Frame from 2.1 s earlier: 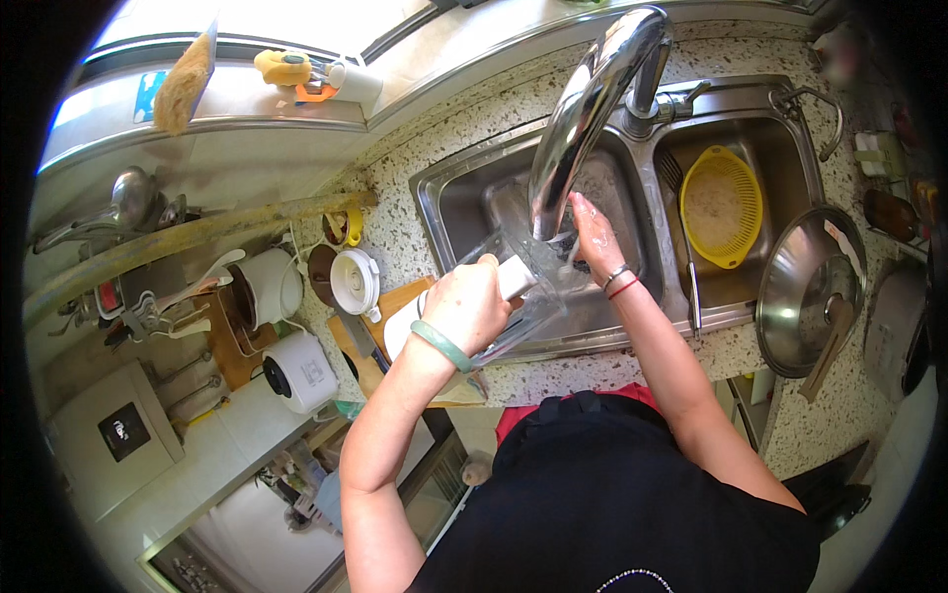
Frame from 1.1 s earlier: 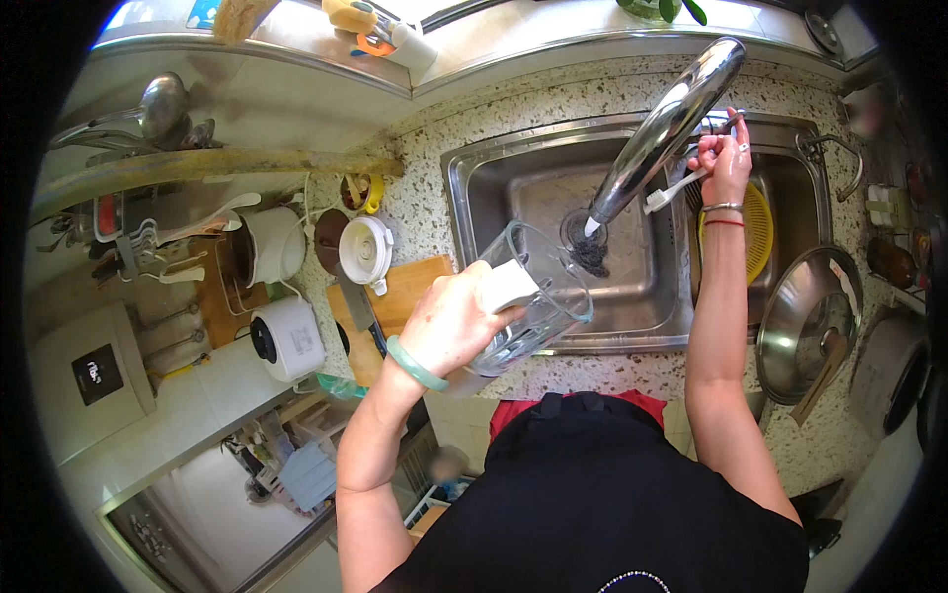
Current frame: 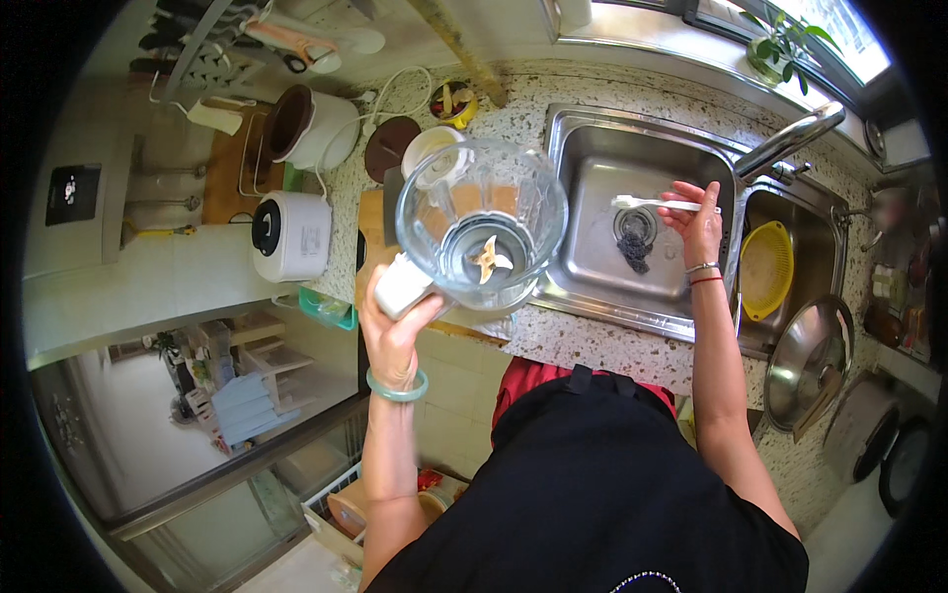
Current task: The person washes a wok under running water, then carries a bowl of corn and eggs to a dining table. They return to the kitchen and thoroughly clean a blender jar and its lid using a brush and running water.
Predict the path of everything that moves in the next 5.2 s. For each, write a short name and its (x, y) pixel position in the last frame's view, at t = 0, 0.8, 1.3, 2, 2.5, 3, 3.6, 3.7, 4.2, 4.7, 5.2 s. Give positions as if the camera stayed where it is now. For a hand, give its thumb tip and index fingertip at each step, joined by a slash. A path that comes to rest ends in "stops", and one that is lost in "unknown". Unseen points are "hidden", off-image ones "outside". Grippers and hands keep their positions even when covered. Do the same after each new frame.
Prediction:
glass blender jar with white handle and base: (480, 234) (443, 278) stops
white toothbrush: (656, 205) (610, 210) (562, 172) (433, 257) (435, 256) (436, 264) (433, 267) (425, 271) (430, 303) (450, 298) (452, 257)
left hand: (437, 298)/(413, 282) (413, 338)/(394, 319) (413, 335)/(394, 322) (425, 342)/(405, 330) (427, 344)/(403, 323) (432, 346)/(409, 325) (433, 352)/(406, 323) (434, 353)/(408, 322) (430, 352)/(404, 323) (433, 348)/(411, 325) (435, 344)/(413, 326)
right hand: (714, 183)/(673, 186) (660, 188)/(627, 194) (619, 174)/(601, 164) (452, 291)/(447, 279) (459, 291)/(453, 278) (447, 301)/(453, 288) (447, 312)/(449, 293) (438, 318)/(440, 303) (457, 332)/(463, 322) (472, 316)/(479, 316) (472, 284)/(475, 275)

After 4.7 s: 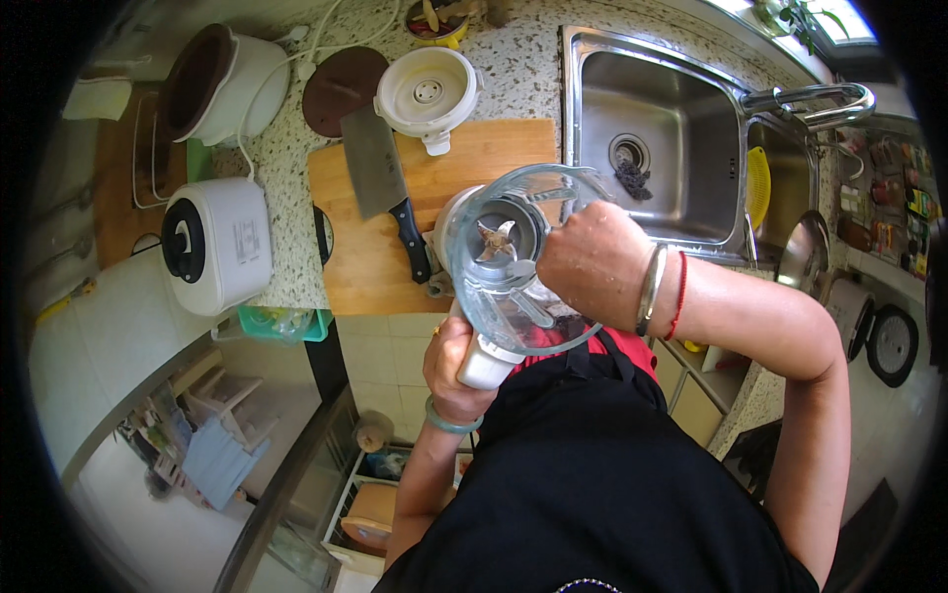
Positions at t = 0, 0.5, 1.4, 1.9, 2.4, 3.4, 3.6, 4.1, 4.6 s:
glass blender jar with white handle and base: (515, 256) (520, 251) (530, 252) (531, 261) (525, 258) (512, 265) (501, 266) (497, 263) (512, 242)
white toothbrush: (526, 268) (530, 211) (534, 256) (535, 279) (522, 289) (480, 257) (476, 230) (481, 256) (487, 286)
left hand: (514, 341)/(483, 320) (524, 335)/(495, 322) (521, 335)/(497, 325) (520, 338)/(494, 321) (525, 335)/(495, 332) (495, 337)/(463, 327) (484, 341)/(448, 326) (485, 339)/(449, 313) (485, 337)/(458, 323)
right hand: (572, 287)/(575, 284) (573, 245)/(574, 233) (582, 280)/(583, 273) (582, 313)/(585, 311) (583, 316)/(586, 312) (505, 262)/(509, 264) (501, 253)/(502, 253) (491, 256)/(497, 263) (514, 292)/(513, 293)

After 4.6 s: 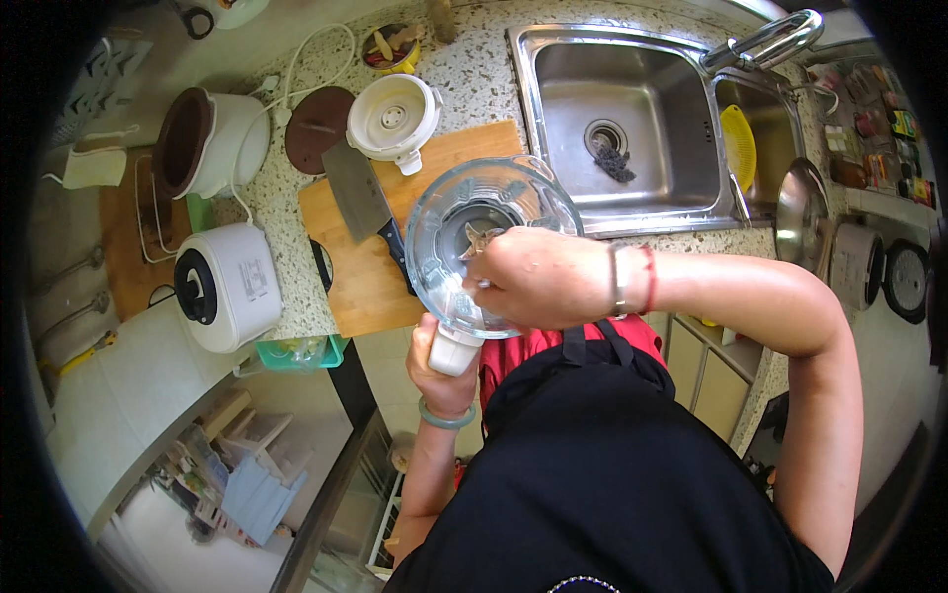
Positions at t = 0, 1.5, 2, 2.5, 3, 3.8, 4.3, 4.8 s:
glass blender jar with white handle and base: (486, 242) (488, 240) (509, 241) (532, 235) (641, 203) (695, 145) (710, 128) (703, 110)
white toothbrush: (462, 285) (466, 210) (524, 218) (567, 257) (630, 208) (734, 148) (786, 75) (789, 68)
left hand: (476, 335)/(446, 325) (491, 320)/(466, 319) (504, 318)/(482, 316) (510, 308)/(492, 308) (592, 241)/(582, 251) (656, 160)/(652, 155) (675, 142)/(674, 133) (674, 128)/(669, 118)
right hand: (487, 286)/(489, 287) (510, 208)/(517, 203) (564, 233)/(556, 219) (599, 258)/(599, 255) (670, 238)/(665, 225) (761, 154)/(766, 146) (766, 69)/(763, 91) (763, 61)/(750, 67)

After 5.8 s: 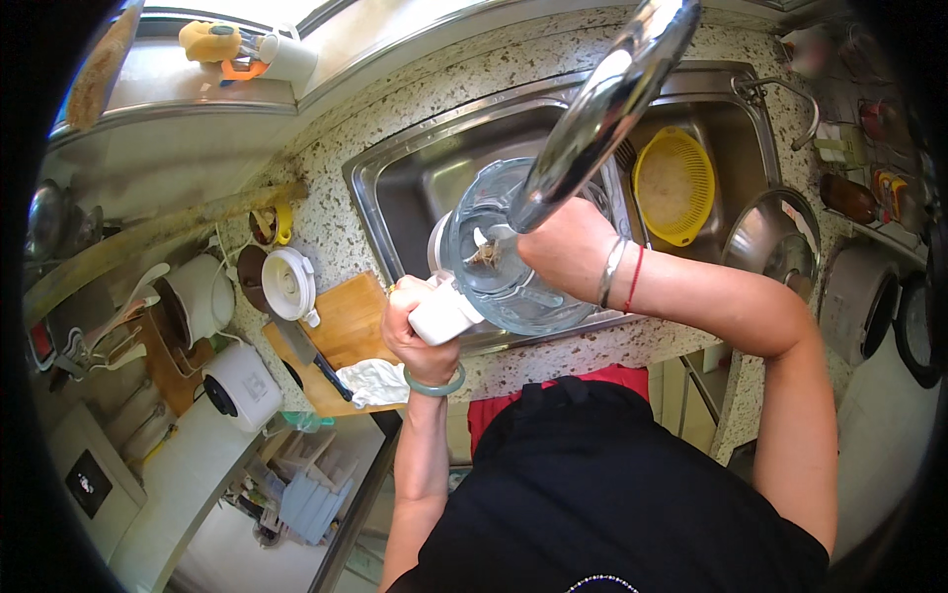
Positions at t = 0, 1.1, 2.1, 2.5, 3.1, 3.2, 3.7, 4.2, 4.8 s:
glass blender jar with white handle and base: (504, 256) (491, 263) (483, 265) (477, 254) (466, 267) (455, 268) (422, 297) (395, 315) (484, 240)
white toothbrush: (486, 242) (505, 287) (468, 265) (457, 230) (496, 232) (492, 229) (466, 272) (494, 249) (539, 213)
left hand: (452, 298)/(430, 306) (435, 303)/(419, 313) (428, 301)/(404, 313) (427, 303)/(403, 314) (427, 311)/(411, 305) (427, 304)/(415, 300) (415, 279)/(409, 268) (416, 275)/(412, 262) (433, 283)/(419, 273)
right hand: (538, 253)/(538, 248) (549, 286)/(548, 280) (506, 289)/(509, 290) (473, 238)/(463, 242) (557, 246)/(550, 233) (545, 244)/(539, 225) (467, 280)/(462, 247) (450, 302)/(439, 273) (555, 228)/(553, 183)

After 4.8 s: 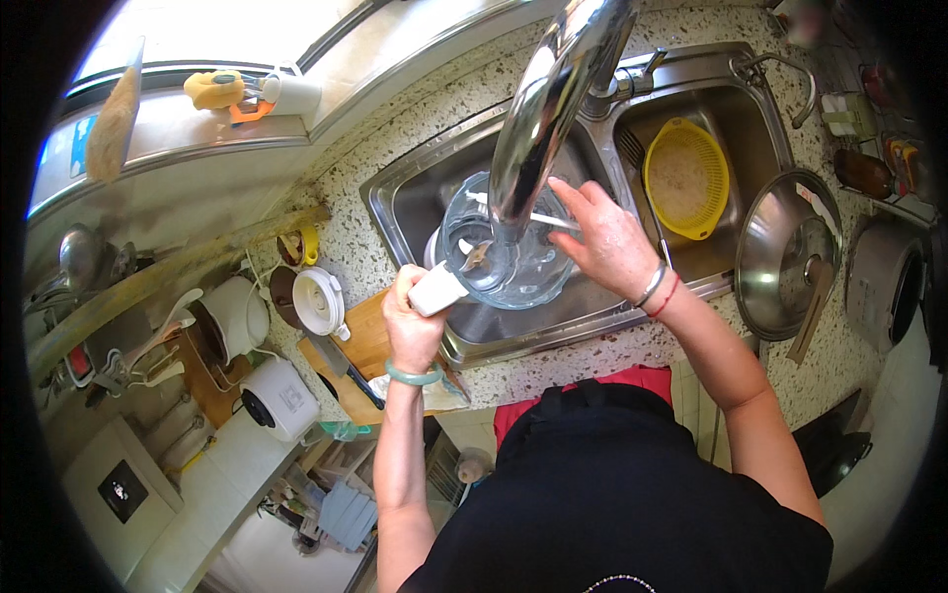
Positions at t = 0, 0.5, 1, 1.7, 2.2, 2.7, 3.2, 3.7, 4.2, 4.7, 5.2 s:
glass blender jar with white handle and base: (495, 249) (505, 262) (502, 255) (492, 263) (491, 264) (472, 272) (470, 269) (445, 286) (431, 313) (422, 325) (416, 334)
white toothbrush: (545, 219) hidden hidden (492, 267) (510, 272) (462, 270) (471, 275) (469, 253) (484, 277) (477, 260) (469, 240)
left hand: (449, 293)/(434, 285) (469, 291)/(457, 285) (466, 294)/(453, 291) (444, 298)/(431, 296) (437, 298)/(424, 296) (422, 303)/(410, 300) (420, 301)/(408, 298) (437, 288)/(432, 285) (442, 289)/(440, 276) (447, 291)/(443, 279) (391, 352)/(373, 348)
right hand: (562, 233)/(556, 189) (531, 236)/(536, 235) (541, 243)/(540, 241) (532, 276)/(532, 272) (544, 273)/(545, 270) (505, 273)/(499, 273) (515, 280)/(512, 279) (506, 267)/(498, 251) (479, 285)/(472, 270) (477, 295)/(469, 285) (512, 259)/(504, 250)

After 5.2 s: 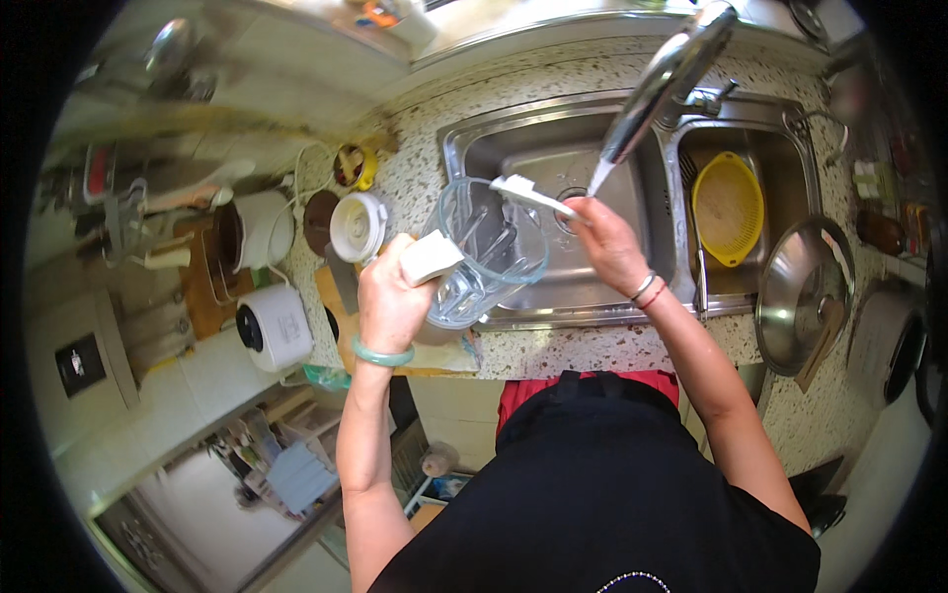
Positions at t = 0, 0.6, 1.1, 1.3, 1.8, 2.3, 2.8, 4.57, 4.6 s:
glass blender jar with white handle and base: (467, 264) (377, 352) (373, 355) (375, 354) (359, 352) (364, 349) stops
white toothbrush: (536, 197) (587, 187) (549, 258) (543, 236) (563, 232) (597, 238) (598, 230) (571, 169) (574, 164)
left hand: (438, 271)/(422, 261) (376, 386)/(352, 381) (391, 390)/(372, 393) (394, 394)/(375, 390) (384, 393)/(370, 392) (397, 394)/(370, 391) (536, 294)/(543, 274) (580, 216)/(562, 190) (579, 215)/(565, 195)
right hand: (571, 225)/(566, 214) (587, 195)/(576, 201) (540, 231)/(524, 249) (543, 234)/(540, 246) (559, 235)/(559, 248) (582, 222)/(573, 225) (593, 233)/(587, 244) (570, 181)/(560, 198) (571, 184)/(564, 202)

